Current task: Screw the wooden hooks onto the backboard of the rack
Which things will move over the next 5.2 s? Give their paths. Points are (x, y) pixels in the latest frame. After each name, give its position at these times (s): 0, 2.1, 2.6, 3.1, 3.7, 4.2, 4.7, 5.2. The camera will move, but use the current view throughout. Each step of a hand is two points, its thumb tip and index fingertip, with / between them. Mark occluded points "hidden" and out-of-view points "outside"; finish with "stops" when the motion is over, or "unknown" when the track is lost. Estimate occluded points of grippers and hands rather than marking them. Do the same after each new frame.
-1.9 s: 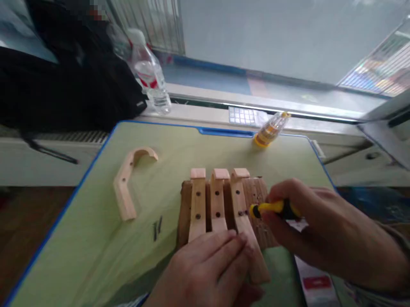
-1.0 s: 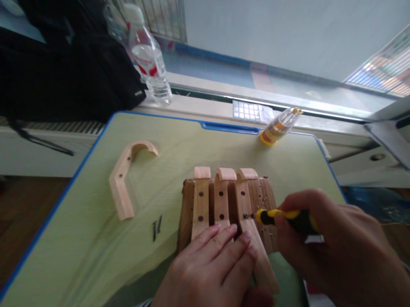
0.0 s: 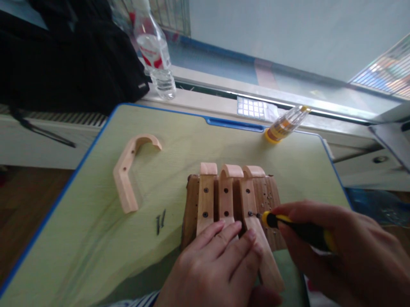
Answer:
yellow and black screwdriver: (295, 227) (290, 232) (296, 216) (297, 241) (284, 200) (288, 204) (289, 208) (290, 209)
left hand: (272, 289)/(263, 248) (265, 282)/(265, 254) (272, 282)/(271, 254) (269, 278)/(270, 256) (271, 283)/(275, 257) (273, 287)/(274, 256) (272, 288)/(273, 263) (270, 283)/(273, 257)
right hand: (289, 235)/(286, 228) (282, 241)/(265, 208) (282, 221)/(291, 213) (284, 247)/(301, 253) (285, 215)/(271, 193) (282, 217)/(283, 199) (286, 227)/(281, 204) (287, 223)/(281, 201)

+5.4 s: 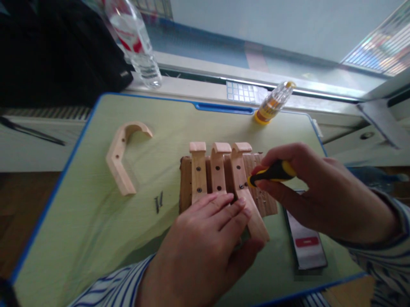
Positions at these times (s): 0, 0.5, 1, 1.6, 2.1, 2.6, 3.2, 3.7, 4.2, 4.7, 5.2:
yellow and black screwdriver: (270, 173) (272, 173) (270, 170) (267, 167) (270, 167) (276, 166) (272, 170) (274, 169) (274, 168) (273, 169) (270, 177)
left hand: (256, 236)/(260, 217) (260, 243)/(260, 218) (264, 191)/(260, 179) (263, 187)/(258, 183) (264, 187)/(262, 185) (270, 188)/(263, 186) (267, 190)/(261, 182) (269, 185)/(261, 185) (270, 185)/(259, 187) (270, 185)/(258, 184) (287, 271)/(279, 238)
right hand: (267, 185)/(262, 166) (265, 185)/(267, 169) (267, 192)/(266, 177) (270, 192)/(262, 172) (266, 189)/(268, 178) (276, 187)/(272, 170) (276, 193)/(260, 169) (271, 190)/(267, 174) (269, 184)/(266, 172) (265, 193)/(262, 166) (273, 182)/(269, 172)

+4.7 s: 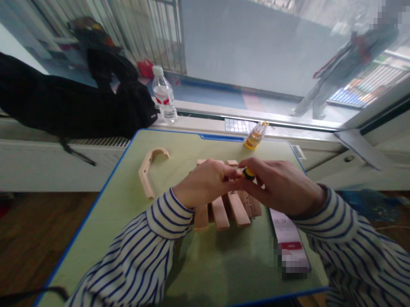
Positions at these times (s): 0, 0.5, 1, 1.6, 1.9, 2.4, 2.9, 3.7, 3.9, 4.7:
left hand: (246, 184)/(242, 187) (257, 240)/(254, 222) (247, 231)/(254, 225) (248, 233)/(252, 226) (247, 234)/(252, 227) (244, 231)/(246, 220) (241, 229)/(246, 215) (241, 226)/(246, 215) (241, 226)/(244, 218) (241, 226)/(245, 218)

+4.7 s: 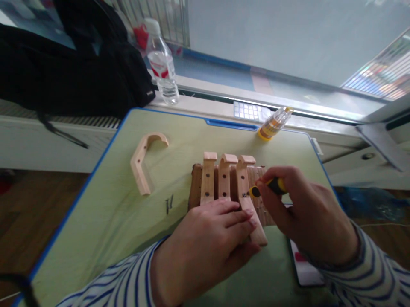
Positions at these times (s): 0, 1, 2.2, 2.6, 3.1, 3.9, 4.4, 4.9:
yellow and black screwdriver: (266, 188) (267, 181) (270, 180) (274, 181) (272, 184) (273, 186) (270, 181) (269, 181)
right hand: (264, 191)/(266, 184) (264, 190)/(263, 175) (266, 191)/(265, 174) (267, 191)/(274, 176) (266, 194)/(268, 164) (266, 195)/(273, 180) (267, 196)/(265, 166) (268, 194)/(267, 169)

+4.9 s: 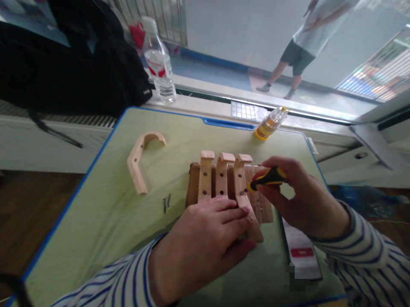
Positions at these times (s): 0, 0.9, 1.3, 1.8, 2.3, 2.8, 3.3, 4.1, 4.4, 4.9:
yellow and black screwdriver: (265, 178) (267, 179) (264, 169) (267, 175) (267, 172) (266, 172) (266, 177) (265, 177) (265, 172) (266, 176)
left hand: (257, 241)/(258, 228) (256, 194)/(253, 186) (258, 189)/(256, 183) (259, 190)/(258, 189) (261, 194)/(258, 192) (257, 191)/(255, 190) (270, 259)/(273, 239) (251, 200)/(247, 199) (261, 188)/(256, 189) (259, 192)/(258, 191)
right hand: (263, 191)/(263, 167) (262, 188)/(263, 169) (263, 187)/(262, 169) (265, 185)/(262, 175) (261, 183)/(264, 179) (259, 182)/(267, 179) (260, 180)/(267, 180) (260, 181)/(266, 179) (258, 182)/(265, 177) (268, 189)/(265, 182)

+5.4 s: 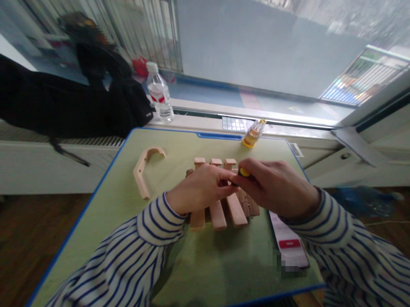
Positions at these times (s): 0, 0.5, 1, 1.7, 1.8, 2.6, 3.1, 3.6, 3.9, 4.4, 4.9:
left hand: (237, 188)/(240, 191) (243, 185)/(242, 188) (242, 185)/(239, 191) (244, 187)/(244, 190) (244, 186)/(244, 188) (243, 187)/(237, 189) (244, 187)/(241, 189) (246, 187)/(245, 189) (246, 186)/(247, 190) (247, 183)/(245, 184) (243, 185)/(244, 187)
right hand: (235, 181)/(245, 179) (240, 185)/(239, 175) (239, 181)/(247, 181) (235, 179)/(245, 178) (236, 179)/(244, 177) (240, 184)/(246, 182) (241, 187)/(241, 179) (244, 183)/(248, 181) (244, 178)/(252, 182) (242, 182)/(245, 173) (245, 181)/(242, 176)

